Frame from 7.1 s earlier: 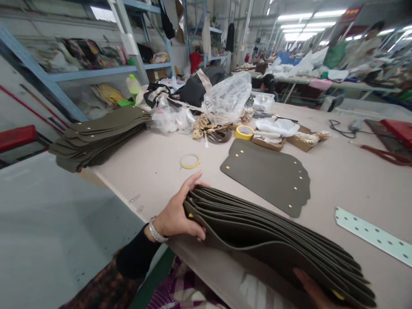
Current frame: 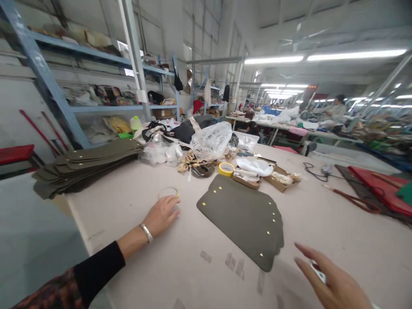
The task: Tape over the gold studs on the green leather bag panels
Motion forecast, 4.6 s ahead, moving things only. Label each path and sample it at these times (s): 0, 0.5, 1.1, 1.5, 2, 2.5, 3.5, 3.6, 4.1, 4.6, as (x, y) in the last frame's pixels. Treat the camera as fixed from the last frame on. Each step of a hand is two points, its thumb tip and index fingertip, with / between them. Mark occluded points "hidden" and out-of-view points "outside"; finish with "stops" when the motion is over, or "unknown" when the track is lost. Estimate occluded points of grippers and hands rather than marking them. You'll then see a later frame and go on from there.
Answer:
thin yellow tape roll: (169, 196) (169, 196) (169, 196) (169, 196) (170, 196) (195, 249) outside outside outside (220, 285)
green leather panel with gold studs: (237, 227) (227, 220) (218, 232) (202, 246) (205, 270) stops
fanned pile of green leather panels: (246, 204) (238, 202) (229, 208) (215, 215) (224, 221) stops
left hand: (180, 212)/(183, 205) (214, 221)/(218, 204) (217, 243)/(224, 221) (193, 269)/(207, 243) (169, 204)/(170, 202) (181, 262)/(180, 269) outside outside outside outside
right hand: (286, 245)/(285, 235) (252, 190)/(256, 190) (243, 196)/(247, 196) (235, 207)/(240, 206) (241, 223)/(245, 214) outside outside outside outside outside

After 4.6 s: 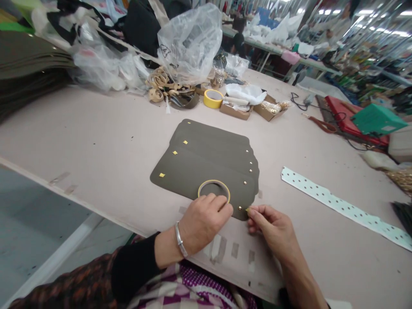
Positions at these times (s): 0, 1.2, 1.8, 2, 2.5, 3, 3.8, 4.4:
thin yellow tape roll: (214, 195) (214, 194) (216, 209) (218, 212) (219, 207) (216, 195) stops
green leather panel with gold studs: (200, 182) (200, 182) (200, 182) (200, 182) (200, 182) (200, 182) (200, 182) (197, 200)
left hand: (230, 216)/(227, 218) (225, 213)/(223, 216) (228, 224)/(240, 198) (231, 229)/(242, 204) (235, 226)/(234, 231) (230, 214)/(227, 217) (229, 213)/(227, 216) (227, 214)/(237, 211)
right hand: (248, 210)/(247, 214) (242, 210)/(238, 215) (246, 221)/(239, 216) (243, 231)/(234, 226) (247, 230)/(242, 232) (250, 194)/(250, 198) (253, 199)/(248, 198) (247, 209)/(243, 213)

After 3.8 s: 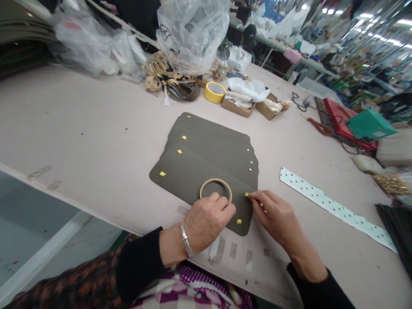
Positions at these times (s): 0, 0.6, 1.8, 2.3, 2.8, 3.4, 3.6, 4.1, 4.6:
thin yellow tape roll: (216, 193) (217, 198) (214, 192) (209, 189) (208, 190) (214, 203) (216, 206) (216, 197) (212, 182)
green leather panel with gold studs: (200, 185) (197, 200) (196, 199) (196, 199) (196, 199) (195, 209) stops
left hand: (229, 214)/(226, 217) (229, 216)/(239, 213) (229, 211)/(228, 214) (221, 208)/(220, 210) (221, 208)/(220, 210) (227, 218)/(241, 199) (228, 217)/(237, 195) (231, 211)/(232, 213) (224, 199)/(224, 201)
right hand: (254, 200)/(248, 198) (247, 209)/(242, 213) (248, 197)/(248, 200) (245, 192)/(243, 195) (246, 196)/(241, 196) (247, 204)/(240, 201) (244, 217)/(236, 210) (244, 214)/(237, 216) (254, 183)/(251, 187)

